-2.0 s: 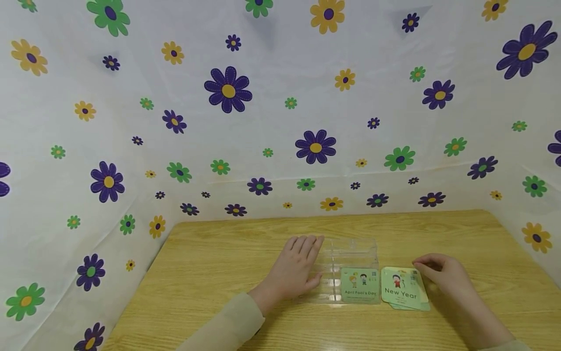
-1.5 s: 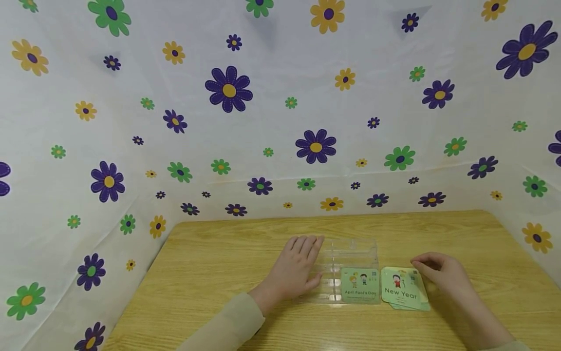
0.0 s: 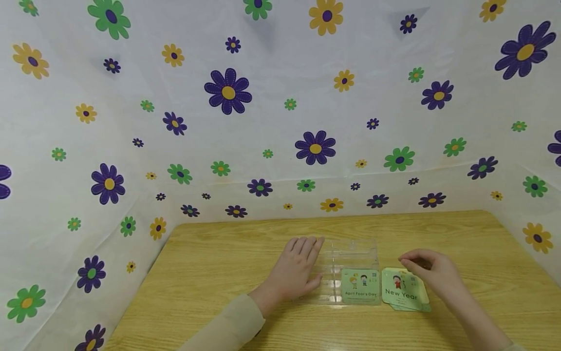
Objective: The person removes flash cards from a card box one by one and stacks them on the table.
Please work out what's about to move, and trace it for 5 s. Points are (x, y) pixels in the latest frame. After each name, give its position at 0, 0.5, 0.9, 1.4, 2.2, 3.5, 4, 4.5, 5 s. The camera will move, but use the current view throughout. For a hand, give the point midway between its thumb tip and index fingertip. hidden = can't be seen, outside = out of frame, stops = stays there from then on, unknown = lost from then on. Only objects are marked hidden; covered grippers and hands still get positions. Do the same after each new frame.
right hand: (384, 255) (378, 257) (374, 259) (368, 261) (364, 265) (360, 268) (360, 268) stops

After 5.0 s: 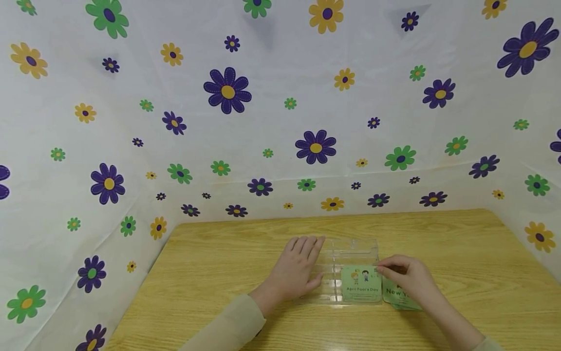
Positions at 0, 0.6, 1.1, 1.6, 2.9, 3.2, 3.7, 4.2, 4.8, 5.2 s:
green April Fool's Day flash card: (362, 282) (362, 278) (364, 275) (369, 274) (387, 273) (392, 273) (396, 274) (400, 276) stops
right hand: (361, 263) (364, 258) (365, 256) (369, 254) (385, 252) (390, 251) (394, 253) (398, 254) stops

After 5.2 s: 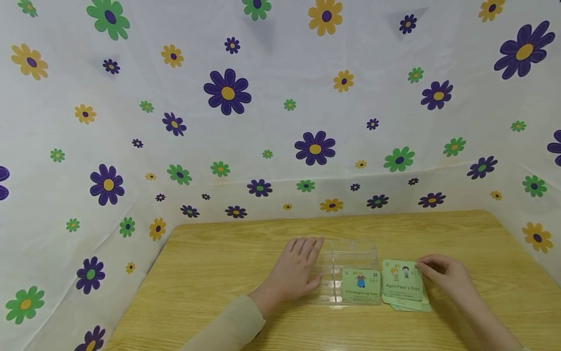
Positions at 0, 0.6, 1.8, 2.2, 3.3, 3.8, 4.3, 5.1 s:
right hand: (399, 258) (399, 258) (400, 258) (401, 258) (397, 258) (394, 257) (389, 257) (381, 260)

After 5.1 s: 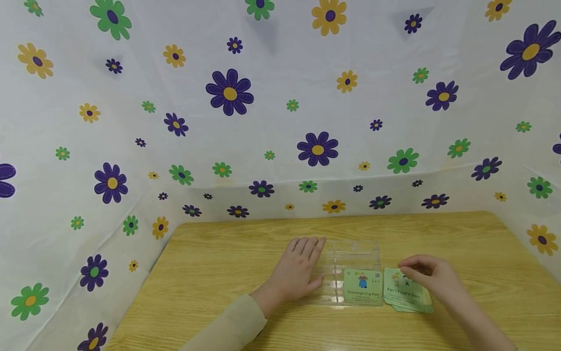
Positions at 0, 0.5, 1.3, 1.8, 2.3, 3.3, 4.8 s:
right hand: (383, 262) (378, 264) (368, 265) (365, 264) (362, 264) (361, 267) (363, 259)

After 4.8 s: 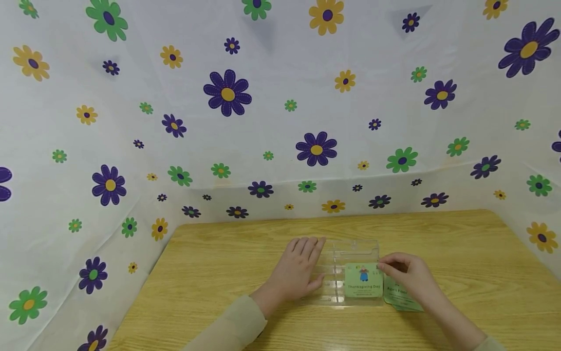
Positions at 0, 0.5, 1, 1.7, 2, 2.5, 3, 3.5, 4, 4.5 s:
green Thanksgiving Day flash card: (364, 280) (369, 275) (379, 270) (393, 268) (397, 268) (403, 270) (406, 272) (407, 275) (406, 280) (404, 280)
right hand: (363, 259) (368, 255) (378, 251) (390, 247) (393, 248) (400, 249) (403, 251) (403, 253) (401, 257) (400, 258)

